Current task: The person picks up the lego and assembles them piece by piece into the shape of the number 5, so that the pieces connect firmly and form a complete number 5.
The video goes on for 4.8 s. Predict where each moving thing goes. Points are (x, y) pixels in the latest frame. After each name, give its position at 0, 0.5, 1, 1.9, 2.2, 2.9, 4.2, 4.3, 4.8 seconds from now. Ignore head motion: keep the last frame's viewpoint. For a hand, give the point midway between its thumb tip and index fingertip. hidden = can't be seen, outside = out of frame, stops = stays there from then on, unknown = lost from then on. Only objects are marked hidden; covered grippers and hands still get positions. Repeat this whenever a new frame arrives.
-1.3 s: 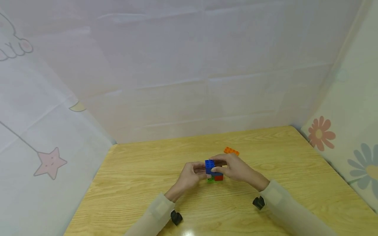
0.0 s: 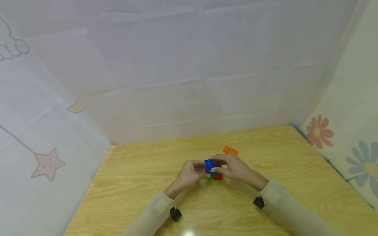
right hand: (205, 166) (205, 165) (205, 164) (205, 165) (205, 165) (218, 153) (226, 150) stops

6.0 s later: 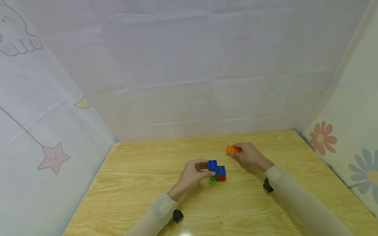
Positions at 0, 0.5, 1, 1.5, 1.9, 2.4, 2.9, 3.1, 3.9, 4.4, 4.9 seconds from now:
orange flat lego plate: (234, 149) (232, 151) (228, 154) (227, 157) (225, 158) (221, 160) (220, 163) stops
right hand: (227, 151) (225, 152) (221, 156) (220, 159) (219, 159) (215, 162) stops

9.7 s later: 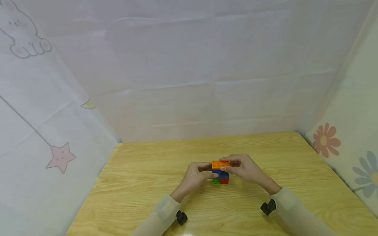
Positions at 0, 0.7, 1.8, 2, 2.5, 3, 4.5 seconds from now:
right hand: (216, 165) (215, 165) (215, 166) (215, 166) (216, 166) (215, 165) (219, 175)

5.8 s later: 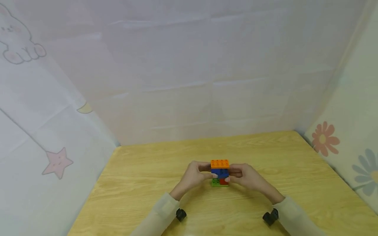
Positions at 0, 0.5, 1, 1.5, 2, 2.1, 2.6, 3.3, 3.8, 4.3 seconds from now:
orange flat lego plate: (220, 164) (219, 160) (216, 156) (212, 155) (211, 156) stops
blue, red and green lego assembly: (220, 176) (220, 176) (216, 174) (213, 171) (213, 171) stops
left hand: (213, 170) (210, 167) (204, 164) (201, 163) (201, 164) (201, 164) (200, 162) (200, 163) stops
right hand: (219, 174) (220, 172) (218, 170) (215, 168) (214, 168) (214, 168) (213, 167) stops

